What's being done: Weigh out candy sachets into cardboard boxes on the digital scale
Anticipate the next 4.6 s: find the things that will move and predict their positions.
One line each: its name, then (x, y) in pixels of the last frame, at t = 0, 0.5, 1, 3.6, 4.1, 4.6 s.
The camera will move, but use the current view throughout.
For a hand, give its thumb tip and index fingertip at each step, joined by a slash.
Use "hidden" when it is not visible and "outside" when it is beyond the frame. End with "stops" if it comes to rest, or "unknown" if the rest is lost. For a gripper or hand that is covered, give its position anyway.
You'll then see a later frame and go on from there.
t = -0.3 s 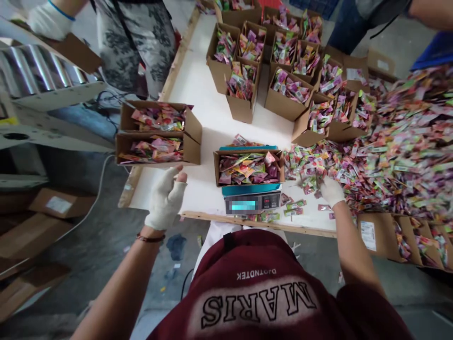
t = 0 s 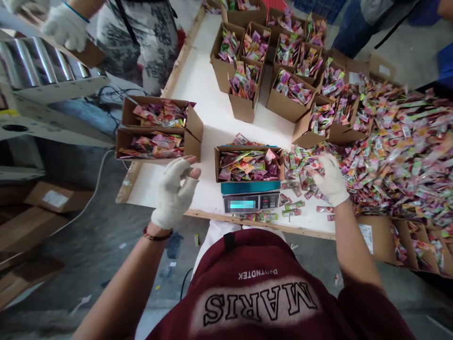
cardboard box of candy sachets: (249, 164) (250, 165) (250, 165) (166, 157) stops
pink candy sachet: hidden (279, 161) (313, 171) hidden hidden hidden
left hand: (197, 171)/(197, 163) (236, 175)/(238, 166) (242, 172)/(244, 165) unknown
right hand: (309, 170)/(311, 159) (276, 160)/(280, 162) (324, 166)/(321, 166) (292, 181)/(302, 163) (288, 200)/(295, 181) unknown

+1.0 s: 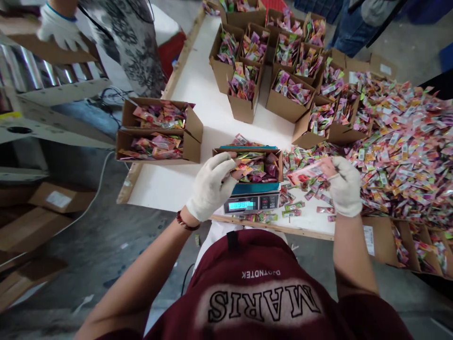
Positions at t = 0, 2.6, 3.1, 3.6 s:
cardboard box of candy sachets: (248, 166) (165, 159) stops
right hand: (322, 167)/(320, 167) (291, 183)/(301, 164) (288, 201)/(295, 182) unknown

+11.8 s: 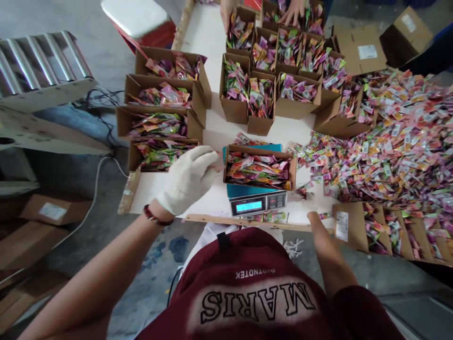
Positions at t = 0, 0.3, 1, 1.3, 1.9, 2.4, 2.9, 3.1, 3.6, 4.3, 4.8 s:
cardboard box of candy sachets: (260, 168) (260, 168) (260, 168) (260, 168) (260, 168) (260, 168) (260, 168) (260, 168) (257, 173) (141, 201) (163, 160)
cardboard box of candy sachets: (297, 94) (297, 94) (297, 94) (297, 94) (297, 94) (297, 94) (297, 94) (297, 94) (295, 117) (308, 144) (255, 172)
left hand: (220, 165)/(220, 159) (261, 192)/(257, 183) (222, 197)/(224, 193) (226, 195)/(227, 191) (264, 176)/(266, 172) (245, 195)/(248, 192) (246, 189)/(248, 186) (249, 191)/(251, 190) (265, 194)/(267, 186) (156, 223)/(166, 214) (167, 174)/(174, 170)

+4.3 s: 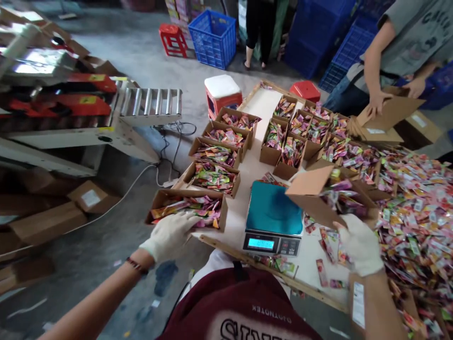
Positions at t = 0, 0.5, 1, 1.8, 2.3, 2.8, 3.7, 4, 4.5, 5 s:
cardboard box of candy sachets: (188, 210) (209, 181) stops
cardboard box of candy sachets: (333, 195) (284, 208) (282, 217) (288, 217) (287, 219) (287, 219) (246, 222) (188, 218) (203, 195) (213, 175)
cardboard box of candy sachets: (375, 307) (375, 307) (375, 307) (375, 307) (375, 307) (375, 307) (367, 275) (312, 211) (287, 206) (287, 206)
left hand: (192, 232)/(200, 226) (211, 193)/(215, 191) (229, 201)/(229, 195) (268, 210)/(266, 209) (248, 226)/(248, 226) (280, 234)/(280, 237) (247, 244)/(257, 242) (196, 241)/(211, 236) (208, 204)/(215, 206) (218, 189)/(217, 188)
right hand: (335, 223)/(334, 223) (297, 231)/(295, 219) (285, 268)/(287, 266) (322, 239)/(313, 228) unknown

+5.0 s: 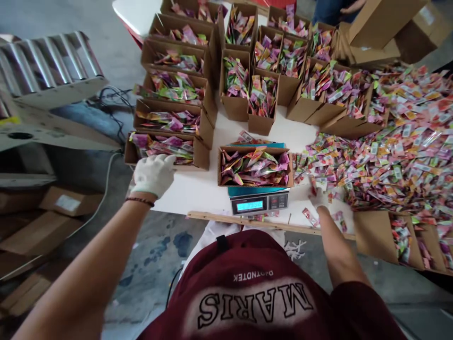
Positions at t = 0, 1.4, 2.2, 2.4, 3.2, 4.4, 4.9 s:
cardboard box of candy sachets: (255, 167) (255, 167) (193, 204) (145, 197) (151, 144) (168, 143) (168, 143)
cardboard box of candy sachets: (263, 101) (263, 101) (263, 101) (261, 96) (273, 142) (264, 169) (268, 171)
left hand: (175, 165)/(175, 164) (256, 178)/(256, 172) (191, 230)/(205, 227) (157, 222)/(172, 216) (169, 157)/(166, 159) (207, 184)/(211, 176) (264, 177)/(261, 169)

